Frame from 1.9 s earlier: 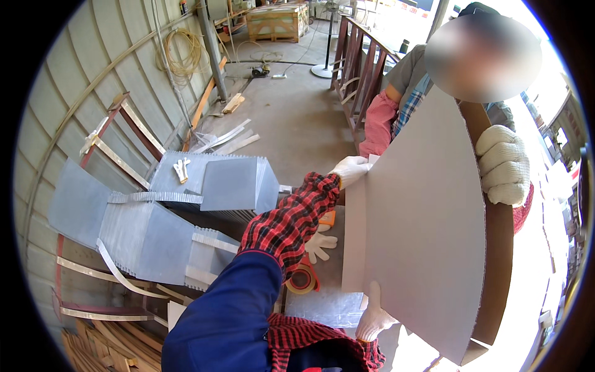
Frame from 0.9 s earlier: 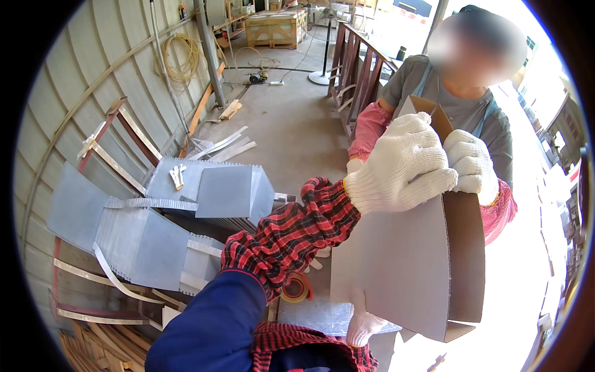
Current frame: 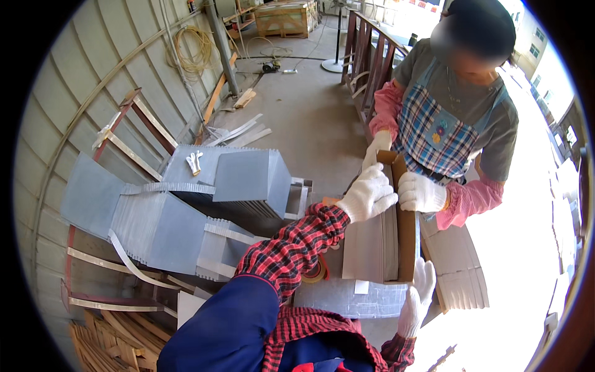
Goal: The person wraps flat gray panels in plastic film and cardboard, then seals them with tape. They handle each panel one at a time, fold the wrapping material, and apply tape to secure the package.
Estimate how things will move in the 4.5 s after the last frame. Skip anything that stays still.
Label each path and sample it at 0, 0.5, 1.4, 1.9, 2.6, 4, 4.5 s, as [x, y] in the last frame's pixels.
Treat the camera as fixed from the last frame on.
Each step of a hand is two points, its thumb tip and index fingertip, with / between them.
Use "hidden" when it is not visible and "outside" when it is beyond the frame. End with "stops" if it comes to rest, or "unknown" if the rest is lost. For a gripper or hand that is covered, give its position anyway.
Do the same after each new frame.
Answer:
white cardboard box: [379, 232] [384, 232] [379, 228] [382, 227] [380, 226] [367, 223] [373, 221]
red tape dispenser: [315, 269] [315, 269] [315, 269] [315, 269] hidden hidden [360, 332]
left hand: [391, 197]/[386, 196] [389, 200]/[389, 181] [386, 204]/[377, 186] [371, 214]/[371, 206] [418, 255]/[408, 250] [413, 247]/[401, 253] [413, 245]/[404, 248]
right hand: [407, 284]/[424, 260] [395, 259]/[402, 250] [385, 269]/[402, 251] [376, 273]/[390, 252] [377, 275]/[389, 262] [310, 275]/[315, 271] [366, 334]/[361, 326]

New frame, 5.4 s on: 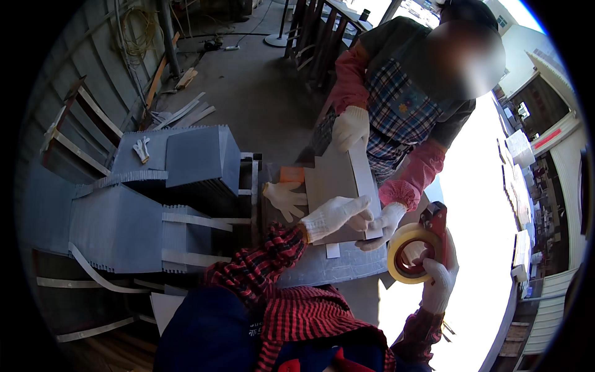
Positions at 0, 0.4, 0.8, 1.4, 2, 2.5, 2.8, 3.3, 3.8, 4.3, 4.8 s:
white cardboard box: [346, 186] [345, 188] [345, 188] [345, 188] [345, 188] [345, 188] [345, 188] [345, 188] [345, 188] [345, 188] [343, 198]
red tape dispenser: [420, 246] [392, 234] [390, 222] [406, 224] [371, 181] [361, 175] [362, 182] [364, 190] [365, 222] [380, 319] [385, 325]
left hand: [367, 200]/[368, 221] [373, 184]/[368, 221] [385, 202]/[394, 206] [361, 128]/[356, 135] [346, 127]/[342, 129] [333, 138]/[332, 139] [329, 136]/[336, 120] [297, 187]/[302, 182] [303, 238]/[305, 228] [310, 250]/[312, 234] [381, 222]/[387, 217]
right hand: [434, 262]/[439, 229] [407, 263]/[420, 229] [398, 256]/[409, 227] [401, 253]/[415, 225] [364, 207]/[380, 181] [361, 201]/[374, 179] [367, 203]/[379, 181] [365, 200]/[377, 177] [371, 214]/[378, 190] [368, 311]/[383, 292] [368, 323]/[388, 305]

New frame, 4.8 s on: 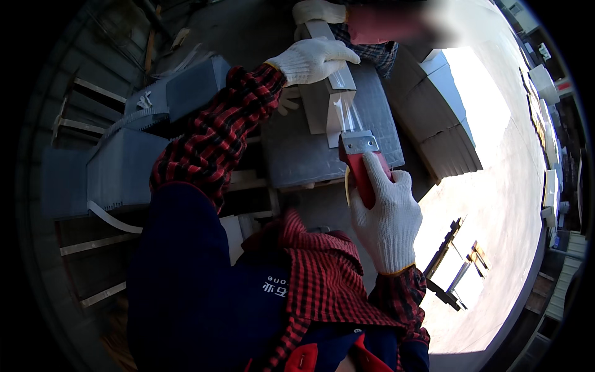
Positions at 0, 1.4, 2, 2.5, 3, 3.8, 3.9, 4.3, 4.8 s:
white cardboard box: [327, 79] [335, 76] [311, 89] [331, 87] [362, 99] [315, 125] [315, 128] [321, 120] [318, 115]
red tape dispenser: [361, 167] [301, 162] [287, 144] stops
left hand: [344, 63]/[354, 61] [348, 107]/[353, 94] [346, 112]/[322, 75] [326, 131]/[340, 146] [320, 127]/[330, 121] [348, 160]/[336, 160] [349, 159]/[338, 159] [369, 150]/[352, 146] [370, 117]/[348, 119]
right hand: [354, 187]/[374, 157] [297, 162]/[297, 148] [359, 98]/[362, 88] [345, 83]/[350, 47] [391, 84]/[398, 61] [357, 155]/[350, 154] [358, 157]/[350, 155] [368, 140]/[364, 143] [373, 117]/[367, 125]

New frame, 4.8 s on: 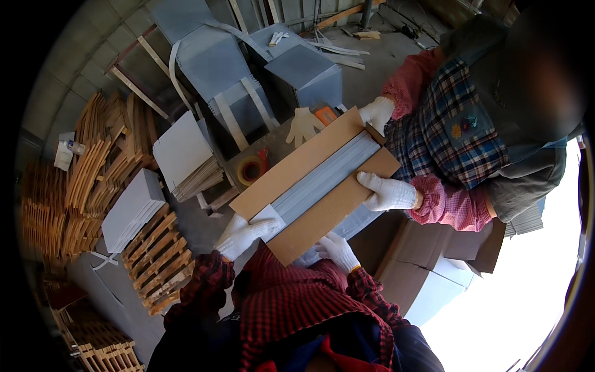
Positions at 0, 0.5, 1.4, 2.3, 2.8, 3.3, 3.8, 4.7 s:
white cardboard box: [316, 186] [318, 189] [330, 191] [330, 187] [326, 182] [334, 191] [324, 212] [321, 172]
red tape dispenser: [252, 168] [252, 168] [252, 168] [252, 168] [252, 168] [252, 168] [255, 180] [230, 214]
left hand: [274, 224]/[272, 206] [270, 232]/[291, 216] [316, 207]/[331, 178] [310, 196]/[332, 214] [311, 192]/[326, 202] [328, 205]/[335, 211] [329, 215]/[337, 223] [291, 178]/[284, 195]
right hand: [321, 235]/[316, 234] [310, 225]/[325, 203] [300, 221]/[330, 215] [285, 208]/[314, 203] [264, 207]/[296, 211] [261, 223]/[274, 214] [262, 177]/[282, 186] [225, 239]/[265, 253]

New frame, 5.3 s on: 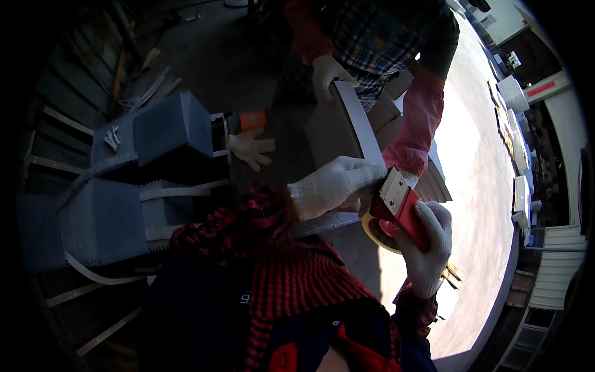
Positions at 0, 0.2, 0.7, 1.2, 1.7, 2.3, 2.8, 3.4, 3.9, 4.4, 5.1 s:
white cardboard box: [346, 141] [346, 141] [346, 141] [346, 141] [346, 141] [357, 158] [364, 155] [356, 157] [361, 152] [361, 150] [366, 161]
red tape dispenser: [395, 212] [406, 230] [372, 148] [369, 136] [373, 147] [402, 261] [387, 267] [329, 248] [277, 195] [267, 211] [267, 211]
left hand: [377, 172]/[386, 180] [361, 120]/[356, 139] [332, 73]/[323, 75] [310, 110]/[312, 98] [267, 177]/[277, 174] [347, 159]/[388, 157] [370, 227]/[391, 191] [368, 214]/[391, 207] [381, 205]/[393, 201] [366, 202]/[363, 174] [341, 180]/[325, 182]
right hand: [395, 237]/[414, 207] [408, 258]/[428, 227] [369, 166]/[385, 143] [362, 164]/[378, 138] [366, 168]/[379, 141] [389, 280]/[404, 263] [374, 285]/[387, 268] [321, 257]/[324, 243] [284, 210]/[290, 206] [358, 185]/[386, 159] [404, 172]/[400, 158]

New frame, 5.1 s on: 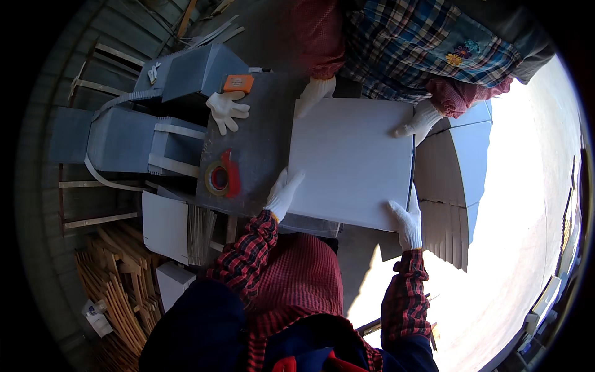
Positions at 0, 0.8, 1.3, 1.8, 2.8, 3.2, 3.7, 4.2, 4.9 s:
white cardboard box: [351, 163] [350, 184] [340, 267] [341, 311] outside outside outside [198, 350] [193, 340]
left hand: [301, 172]/[296, 168] [312, 208]/[306, 206] [304, 284]/[307, 275] [309, 334]/[315, 323] outside outside outside [186, 355]/[185, 349] [179, 346]/[174, 341]
right hand: [391, 201]/[405, 179] [404, 213]/[405, 211] [310, 227]/[302, 224] [304, 281]/[297, 273] outside outside outside [208, 362]/[212, 357] [205, 351]/[212, 348]

